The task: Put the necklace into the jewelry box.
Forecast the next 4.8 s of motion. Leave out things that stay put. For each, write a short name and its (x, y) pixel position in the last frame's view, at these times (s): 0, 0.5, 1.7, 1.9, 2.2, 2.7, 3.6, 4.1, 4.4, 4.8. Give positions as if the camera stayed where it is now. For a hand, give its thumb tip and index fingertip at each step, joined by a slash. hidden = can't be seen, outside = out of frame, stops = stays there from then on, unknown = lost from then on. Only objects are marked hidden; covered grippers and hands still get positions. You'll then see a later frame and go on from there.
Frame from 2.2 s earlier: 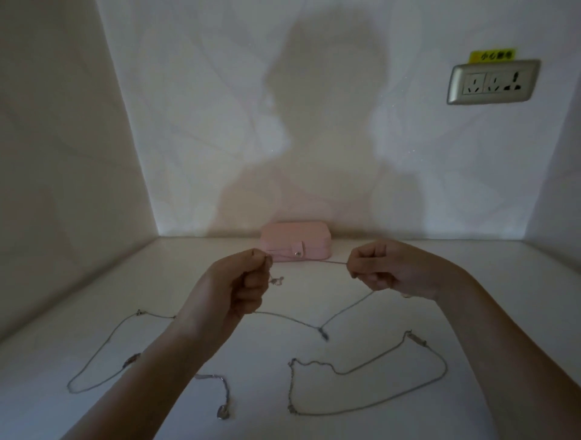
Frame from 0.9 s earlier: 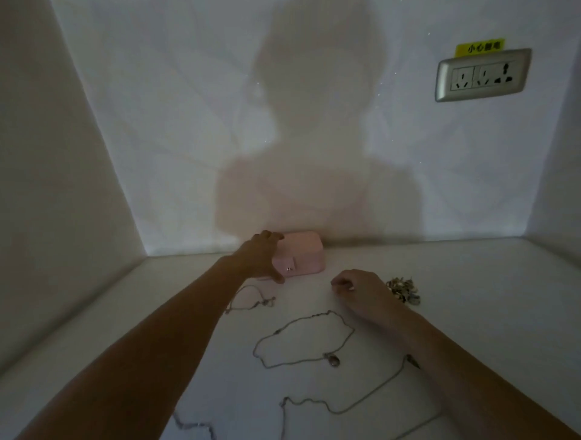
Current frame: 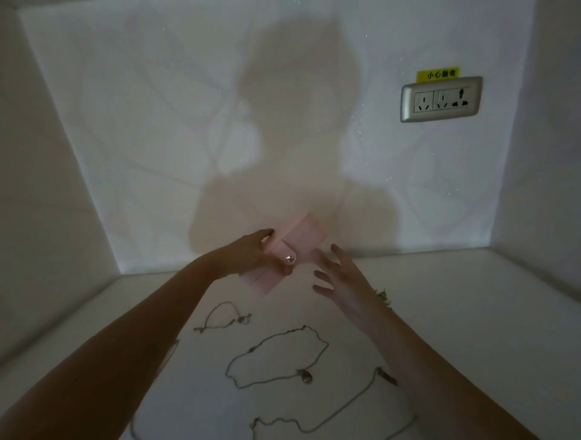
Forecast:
pink jewelry box: (285, 253) (318, 289) (214, 376) (173, 386) (148, 363) (161, 317) (160, 340) (169, 348) (165, 354) (169, 362)
necklace with dark oval pendant: (278, 357) (278, 357) (278, 357) (278, 357) (278, 357) (278, 357) (292, 360) (239, 295) (191, 239) (154, 228)
left hand: (293, 268)/(280, 233) (313, 296)/(307, 249) (185, 318)/(185, 288) (131, 282)/(107, 347) (84, 331)/(133, 348) (104, 306)/(144, 304) (123, 312)/(141, 319) (138, 310)/(149, 312) (127, 296)/(147, 329) (137, 308)/(154, 327)
right hand: (310, 252)/(327, 245) (320, 276)/(328, 258) (235, 326)/(289, 325) (211, 357)/(248, 316) (162, 401)/(201, 287) (241, 331)/(237, 307) (244, 323)/(247, 328) (228, 207)/(214, 215) (186, 162)/(172, 172) (147, 124)/(137, 136)

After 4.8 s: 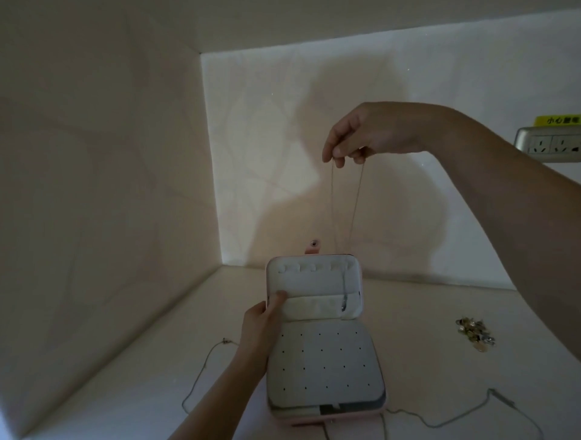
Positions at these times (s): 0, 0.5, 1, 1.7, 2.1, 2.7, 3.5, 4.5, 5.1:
pink jewelry box: (321, 339) (331, 349) (333, 350) (330, 340) (327, 349) (326, 343) (334, 345) (327, 343) (310, 357)
necklace with dark oval pendant: (343, 234) (333, 235) (344, 241) (338, 260) (336, 258) (339, 255) (340, 270) (332, 277) (347, 321)
left hand: (284, 293)/(293, 311) (290, 289)/(301, 312) (291, 288)/(303, 310) (292, 304)/(306, 308) (284, 316)/(298, 310) (285, 305)/(299, 300) (290, 299)/(305, 293) (279, 290)/(297, 283) (280, 292)/(294, 298)
right hand: (335, 156)/(326, 164) (337, 161)/(324, 168) (348, 170)/(336, 170) (344, 212)/(334, 208) (346, 200)/(338, 194) (349, 214)/(346, 208) (345, 247)/(345, 242) (347, 258)/(342, 254) (467, 354)/(448, 353)

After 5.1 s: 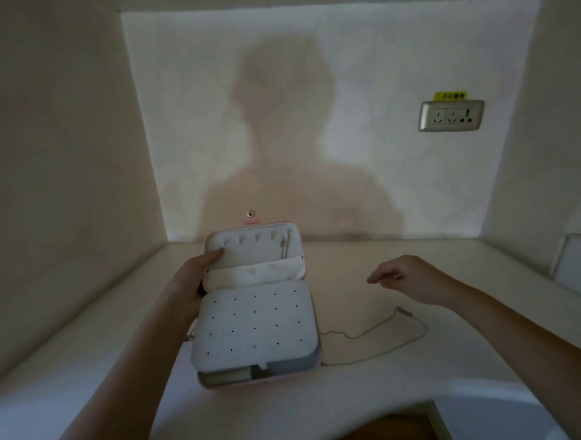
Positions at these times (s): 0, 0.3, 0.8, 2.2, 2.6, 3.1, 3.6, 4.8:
pink jewelry box: (256, 304) (254, 301) (242, 290) (252, 293) (263, 295) (273, 302) (280, 312) (280, 324)
necklace with bar pendant: (374, 338) (374, 338) (353, 363) (361, 330) (331, 271) (298, 214) (260, 196) (267, 192)
left hand: (225, 251)/(239, 256) (224, 250)/(238, 255) (206, 247)/(219, 250) (215, 247)/(226, 250) (223, 247)/(237, 250) (234, 260)/(244, 258) (237, 281)/(234, 276) (243, 287)/(246, 277)
right hand: (382, 284)/(368, 285) (349, 318)/(342, 316) (321, 359)/(309, 359) (331, 295)/(328, 295) (312, 189)/(314, 195) (277, 108)/(273, 113) (255, 94)/(244, 90) (256, 99)/(240, 101)

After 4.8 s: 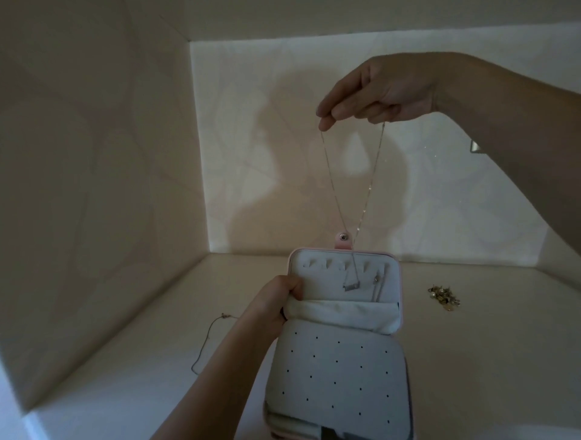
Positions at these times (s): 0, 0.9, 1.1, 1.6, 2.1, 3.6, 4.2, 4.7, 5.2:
pink jewelry box: (340, 343) (342, 343) (342, 341) (343, 341) (344, 340) (343, 340) (320, 314) (248, 330) (246, 304)
necklace with bar pendant: (351, 207) (357, 199) (365, 208) (369, 220) (366, 237) (357, 270) (276, 252) stops
left hand: (302, 301)/(303, 291) (303, 299)/(309, 292) (303, 300)/(309, 287) (304, 297)/(297, 290) (304, 297)/(298, 286) (299, 296)/(304, 291) (277, 279)/(282, 274) (233, 273)/(239, 278) (223, 266)/(226, 272)
right hand: (337, 118)/(320, 119) (355, 96)/(326, 90) (359, 111)/(331, 106) (370, 131)/(343, 131) (358, 172)/(347, 170) (348, 251)/(347, 247) (368, 225)/(362, 228) (357, 328)/(346, 317) (328, 301)/(321, 285)

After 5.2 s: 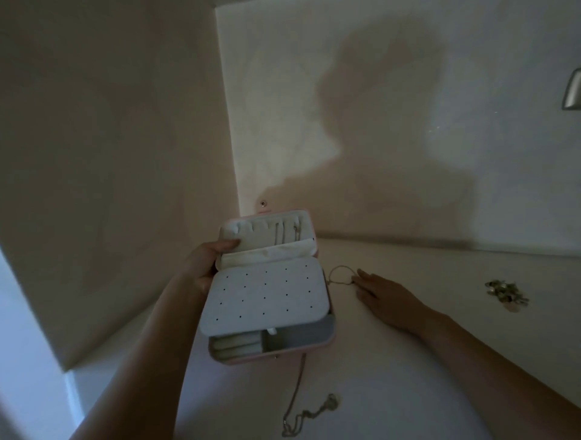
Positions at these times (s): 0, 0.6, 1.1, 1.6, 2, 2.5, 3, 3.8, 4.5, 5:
pink jewelry box: (268, 286) (276, 288) (281, 288) (282, 288) (283, 291) (302, 312) (312, 336) (314, 344) stops
thin necklace with ring pendant: (342, 276) (379, 291) (354, 281) (377, 292) (375, 285) (388, 285) (409, 282) (384, 297) (353, 260) (340, 235)
left hand: (241, 246)/(248, 253) (252, 247)/(264, 253) (256, 247)/(266, 250) (256, 246)/(266, 247) (258, 247)/(269, 251) (279, 257)/(285, 268) (286, 282)/(282, 291) (352, 237)/(358, 260) (291, 246)/(278, 266) (279, 282)/(262, 293)
right hand: (358, 288)/(352, 271) (392, 300)/(403, 307) (363, 286)/(355, 284) (368, 271)/(366, 276) (369, 262)/(370, 269) (378, 242)/(371, 241) (389, 213)/(370, 211) (396, 257)/(374, 245) (339, 227)/(336, 230) (324, 181)/(321, 192)

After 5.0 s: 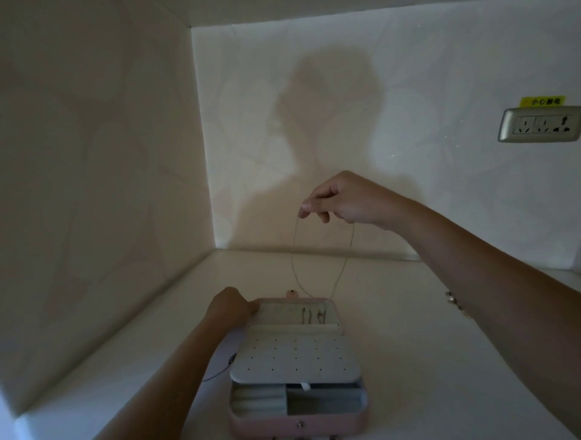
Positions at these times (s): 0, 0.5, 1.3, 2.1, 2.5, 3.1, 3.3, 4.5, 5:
pink jewelry box: (297, 365) (298, 353) (299, 353) (300, 353) (300, 353) (301, 354) (301, 353) (301, 352) (298, 348)
thin necklace with ring pendant: (321, 257) (306, 238) (300, 250) (303, 259) (305, 276) (303, 288) (302, 281) (297, 289) (298, 291)
left hand: (256, 302)/(240, 314) (260, 281)/(260, 287) (268, 286)/(271, 282) (267, 287)/(270, 282) (269, 286)/(271, 281) (268, 285)/(270, 282) (268, 285)/(270, 282) (267, 285)/(272, 282) (267, 275)/(271, 281)
right hand: (303, 204)/(300, 214) (290, 189)/(286, 197) (295, 196)/(290, 200) (286, 207)/(281, 206) (296, 246)/(292, 242) (296, 258)/(298, 257) (298, 245)/(300, 244) (295, 267)/(293, 260) (332, 271)/(331, 261)

